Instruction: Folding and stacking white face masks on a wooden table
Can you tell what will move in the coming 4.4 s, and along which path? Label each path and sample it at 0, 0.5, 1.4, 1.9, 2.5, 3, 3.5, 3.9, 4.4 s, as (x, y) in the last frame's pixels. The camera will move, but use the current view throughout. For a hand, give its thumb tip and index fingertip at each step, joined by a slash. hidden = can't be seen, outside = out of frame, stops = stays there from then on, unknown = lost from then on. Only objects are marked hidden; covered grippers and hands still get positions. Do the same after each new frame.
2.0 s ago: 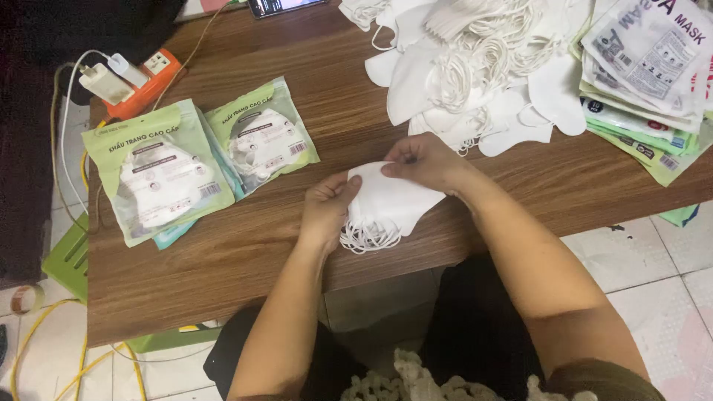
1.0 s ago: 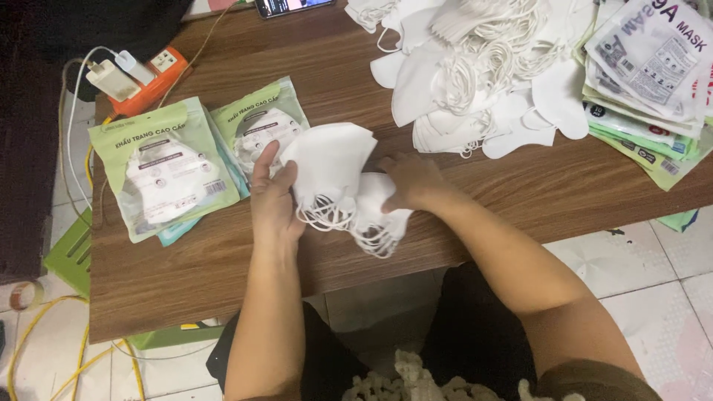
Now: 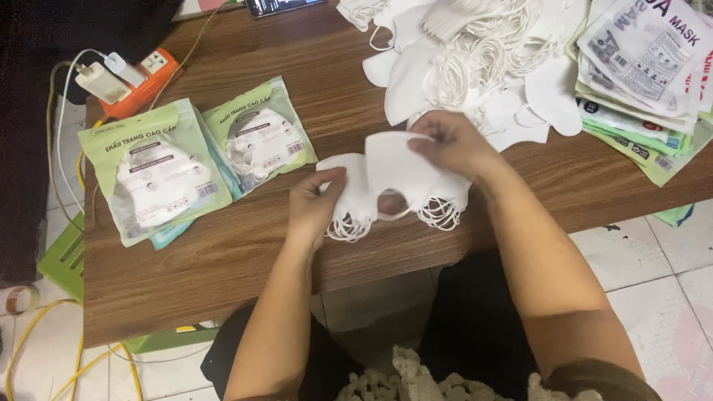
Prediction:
stack of white face masks: (350, 198) (362, 197) (365, 200) (352, 204) (374, 205) (375, 206) (370, 201) stops
white face mask: hidden hidden hidden (396, 187) (386, 200) (387, 202) hidden hidden hidden
left hand: (347, 181)/(346, 171) (344, 172)/(347, 172) (346, 171)/(348, 174) (344, 173)/(345, 174) (356, 176)/(359, 175) (361, 180)/(365, 178) (352, 176)/(354, 174) stops
right hand: (412, 148)/(409, 138) (403, 166)/(402, 154) (438, 161)/(432, 141) (396, 169)/(391, 161) (379, 182)/(380, 178) (377, 185)/(378, 181) (428, 176)/(432, 152) (434, 177)/(429, 149) (435, 160)/(429, 147)

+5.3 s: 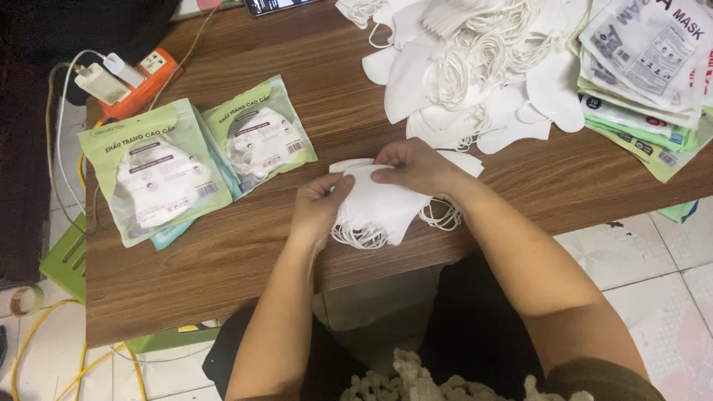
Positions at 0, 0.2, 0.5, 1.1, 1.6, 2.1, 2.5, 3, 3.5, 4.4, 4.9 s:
stack of white face masks: (372, 205) (373, 205) (367, 197) (365, 198) (355, 200) (374, 207) (370, 202) (372, 204) stops
white face mask: hidden hidden hidden hidden (411, 182) (385, 201) hidden hidden hidden hidden hidden
right hand: (374, 178)/(375, 172) (372, 178)/(372, 172) (410, 166)/(411, 158) (436, 173)/(429, 149) (405, 163)/(402, 155) (376, 179)/(376, 176) (404, 164)/(408, 158) (434, 177)/(428, 151) (435, 179)/(430, 157) (379, 179)/(384, 172) (374, 183)/(379, 177)

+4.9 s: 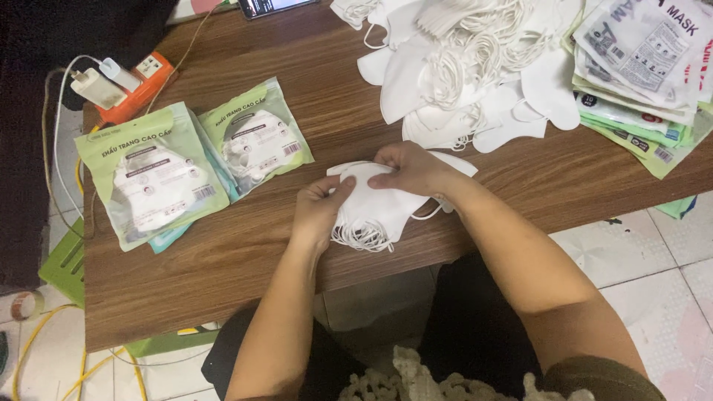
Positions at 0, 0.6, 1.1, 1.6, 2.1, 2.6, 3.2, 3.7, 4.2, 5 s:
stack of white face masks: (372, 206) (376, 208) (375, 207) (363, 211) (375, 203) (311, 162) (342, 183) (363, 199) stops
stack of white face masks: (451, 173) (451, 173) (429, 172) hidden hidden hidden hidden hidden hidden hidden
stack of white face masks: hidden hidden hidden hidden hidden (350, 215) (381, 213) (422, 194) (434, 195) (434, 195)
left hand: (356, 178)/(355, 178) (360, 184)/(358, 181) (355, 187)/(351, 182) (351, 176)/(353, 171) (356, 177)/(359, 172) (278, 159)/(264, 145) (317, 173)/(310, 155) (346, 187)/(349, 174) (350, 190)/(354, 177) (351, 191)/(356, 177)
right hand: (370, 183)/(375, 178) (426, 170)/(419, 152) (431, 163)/(430, 154) (393, 172)/(391, 151) (372, 190)/(372, 169) (354, 185)/(358, 166) (402, 198)/(409, 185) (436, 183)/(426, 143) stops

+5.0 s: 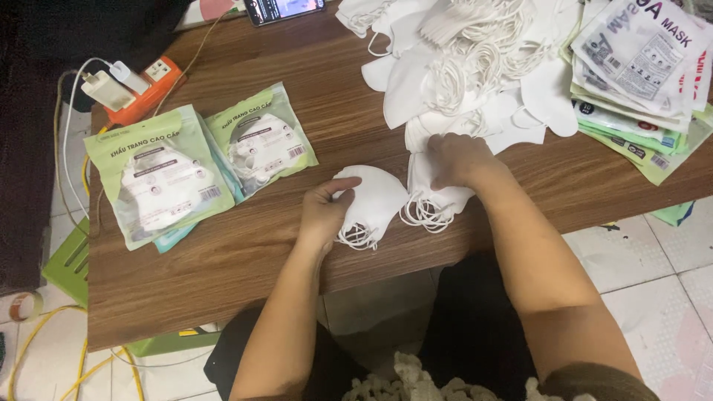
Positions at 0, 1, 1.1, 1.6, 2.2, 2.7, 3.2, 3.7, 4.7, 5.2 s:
stack of white face masks: (370, 204) (369, 205) (366, 205) (377, 210) (373, 208) (373, 209) (370, 205) (377, 204) (360, 194) (328, 177)
white face mask: hidden (432, 171) (426, 173) (386, 204) hidden hidden hidden hidden hidden hidden
white face mask: hidden hidden hidden hidden hidden hidden (424, 133) (385, 194) hidden hidden
left hand: (354, 194)/(359, 181) (351, 193)/(356, 181) (353, 192)/(355, 181) (367, 182)/(368, 183) (358, 185)/(359, 185) (358, 187)/(359, 186) (349, 187)/(347, 186) (349, 175)/(356, 169) (325, 173)/(336, 169) (285, 161)/(293, 158)
right hand: (436, 188)/(431, 150) (430, 147)/(428, 137) (420, 150)/(422, 139) (372, 181)/(373, 172) (430, 188)/(433, 159) (435, 179)/(433, 159) (433, 124)/(432, 114) (379, 175)/(377, 168) (384, 146)/(384, 155) (356, 202)/(368, 176)

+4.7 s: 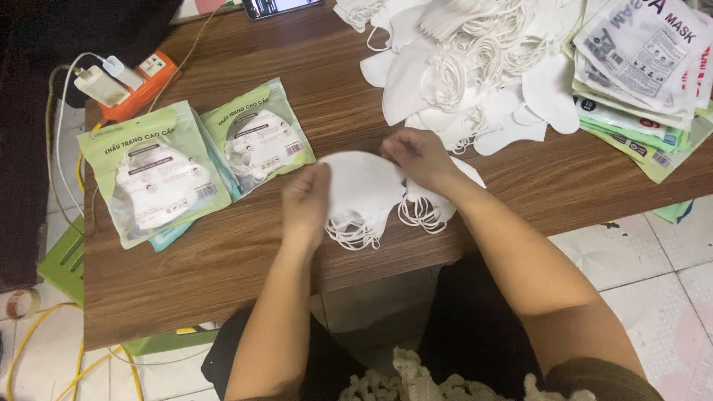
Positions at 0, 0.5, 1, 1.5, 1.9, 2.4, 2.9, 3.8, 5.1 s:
stack of white face masks: (359, 192) (326, 174) (332, 180) (333, 182) (328, 180) (326, 175) (328, 176) (362, 198) (348, 188)
stack of white face masks: (359, 232) (362, 219) (386, 201) (385, 200) (383, 211) stops
white face mask: hidden hidden hidden hidden (385, 172) (400, 154) (383, 172) (367, 195) hidden
left hand: (323, 170)/(334, 166) (282, 158)/(290, 155) (293, 160)/(299, 156) (298, 160)/(305, 157) (292, 159)/(298, 156) (289, 160)/(298, 156) (308, 163)/(320, 159) (327, 168)/(337, 164) (313, 163)/(322, 157)
right hand: (383, 142)/(383, 152) (355, 199)/(367, 173) (393, 188)/(398, 160) (394, 187)/(393, 166) (393, 167)/(391, 156) (398, 131)/(398, 123) (391, 148)/(387, 144) (360, 174)/(362, 168) (368, 162)/(367, 163)

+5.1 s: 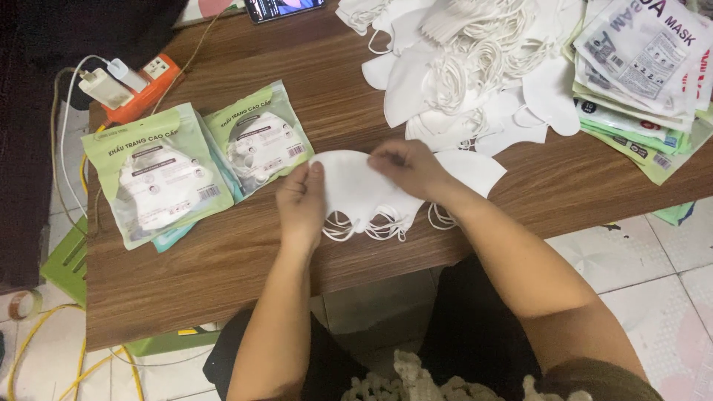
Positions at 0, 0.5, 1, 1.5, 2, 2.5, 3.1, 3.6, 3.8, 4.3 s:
stack of white face masks: (350, 189) (330, 181) (327, 182) (337, 195) (367, 200) (341, 186) (335, 182) (320, 178) (331, 188) (365, 200)
white face mask: hidden hidden (389, 186) (376, 190) (372, 196) hidden hidden hidden hidden hidden
white face mask: hidden hidden hidden hidden hidden hidden hidden (393, 171) (383, 185) (372, 196)
left hand: (315, 164)/(324, 159) (288, 161)/(296, 157) (285, 163)/(294, 159) (328, 165)/(337, 162) (338, 169)/(350, 169) (312, 163)/(318, 156) (304, 162)/(309, 154) (296, 164)/(299, 153) (324, 167)/(329, 159) (346, 173)/(350, 166)
right hand: (369, 164)/(368, 165) (389, 192)/(392, 163) (389, 172)/(392, 161) (373, 170)/(372, 163) (365, 176)/(366, 169) (388, 170)/(389, 158) (390, 191)/(387, 167) (403, 143)/(403, 137) (387, 157)/(382, 153) (369, 174)/(370, 167)

